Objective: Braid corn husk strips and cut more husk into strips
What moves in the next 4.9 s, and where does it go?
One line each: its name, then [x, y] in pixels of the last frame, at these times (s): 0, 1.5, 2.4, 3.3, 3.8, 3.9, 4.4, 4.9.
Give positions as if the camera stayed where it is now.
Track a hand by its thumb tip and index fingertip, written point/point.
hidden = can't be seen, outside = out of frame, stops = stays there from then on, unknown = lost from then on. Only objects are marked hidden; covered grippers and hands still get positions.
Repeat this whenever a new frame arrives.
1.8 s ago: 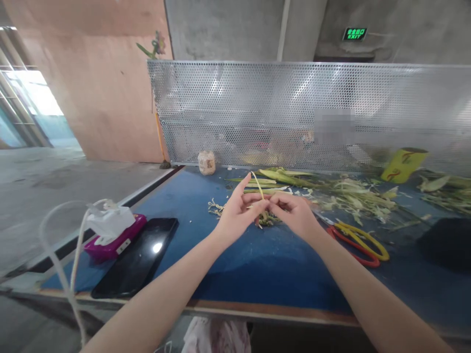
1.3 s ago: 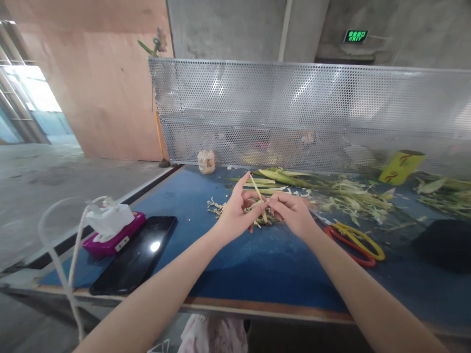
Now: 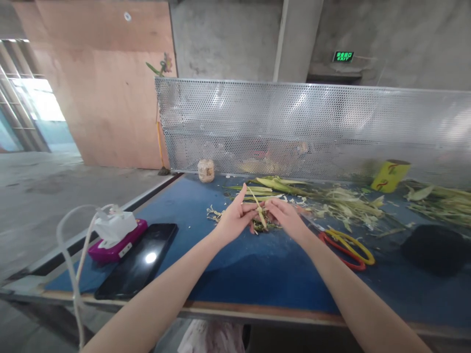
left hand: [260, 210]/[240, 182] [269, 227]/[252, 193] [261, 212]/[251, 187] [262, 211]/[239, 182] [263, 207]/[253, 190] [263, 208]/[253, 190] [269, 215]/[255, 192] [258, 207]/[244, 187]
right hand: [265, 204]/[266, 211] [259, 209]/[260, 213] [256, 220]/[264, 220] [264, 204]/[258, 208] [261, 208]/[261, 209] [262, 205]/[264, 210] [261, 205]/[267, 212] [257, 207]/[267, 220]

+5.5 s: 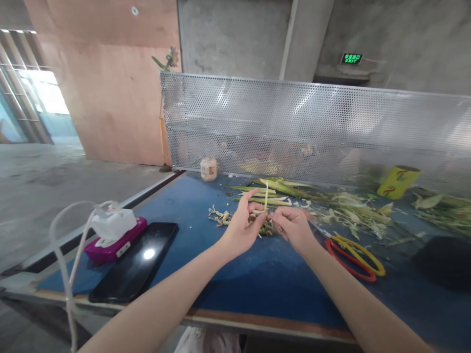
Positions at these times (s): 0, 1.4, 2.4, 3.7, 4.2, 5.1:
small braided corn husk piece: [266, 208] [264, 213] [274, 214] [264, 213] [263, 211] [262, 209]
left hand: [266, 212]/[260, 191] [262, 214]/[260, 193] [274, 217]/[252, 184] [265, 213]/[242, 185] stops
right hand: [271, 214]/[281, 230] [261, 217]/[265, 222] [272, 218]/[277, 225] [266, 213]/[260, 214] [265, 224]/[260, 212] [261, 220]/[258, 218]

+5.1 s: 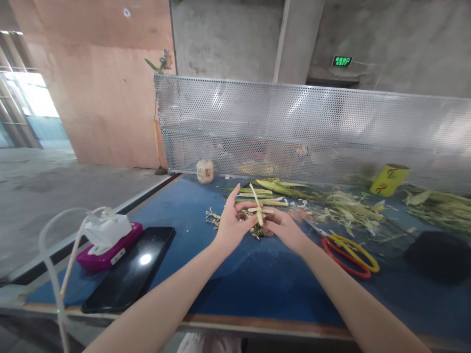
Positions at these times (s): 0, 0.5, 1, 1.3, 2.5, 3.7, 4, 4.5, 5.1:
small braided corn husk piece: [259, 211] [257, 208] [256, 208] [256, 208] [250, 196] stops
left hand: [261, 214]/[240, 186] [260, 212]/[237, 185] [261, 211]/[241, 187] [261, 212]/[243, 188] [261, 204]/[243, 184] [258, 204]/[245, 183] stops
right hand: [257, 222]/[255, 219] [256, 222]/[251, 220] [255, 226]/[251, 222] [255, 226]/[250, 222] [320, 204]/[304, 199] [331, 213]/[319, 210] [329, 209]/[317, 209] [334, 204]/[322, 205] [344, 201]/[330, 202]

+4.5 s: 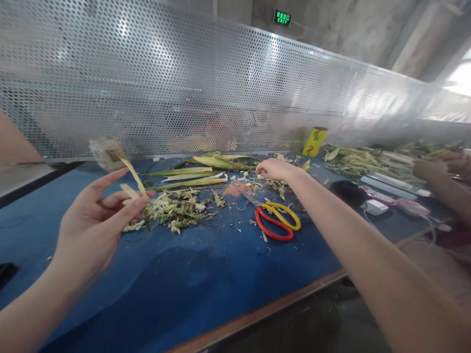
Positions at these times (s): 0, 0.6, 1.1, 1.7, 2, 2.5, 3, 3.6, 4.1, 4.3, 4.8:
right hand: [268, 174]/[258, 177] [275, 169]/[264, 172] [271, 186]/[268, 186] [277, 174]/[273, 176] [269, 167]/[267, 168] [270, 176]/[265, 177] [260, 184]/[260, 183] [271, 176]/[270, 177] [271, 162]/[271, 163] [270, 162]/[270, 164] [276, 158]/[276, 161]

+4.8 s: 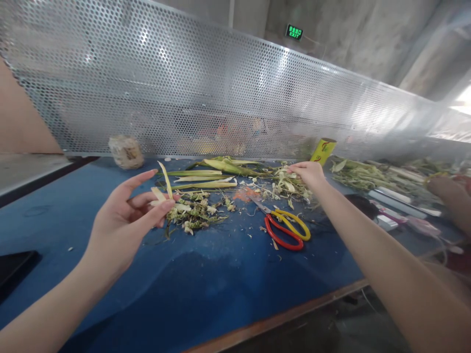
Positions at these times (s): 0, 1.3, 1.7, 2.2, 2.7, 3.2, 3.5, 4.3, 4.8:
left hand: [175, 203]/[157, 171] [174, 203]/[157, 172] [175, 203]/[157, 171] [174, 202]/[157, 172] [175, 203]/[158, 173] [176, 202]/[159, 173] [176, 203]/[159, 173] [174, 204]/[158, 174] [177, 208]/[165, 182]
right hand: [288, 167]/[287, 170] [277, 193]/[276, 193] [280, 188]/[278, 191] [276, 189]/[272, 191] [275, 194]/[268, 196] [277, 196]/[265, 197] [275, 198]/[261, 198] [279, 201]/[264, 205] [282, 192]/[272, 187]

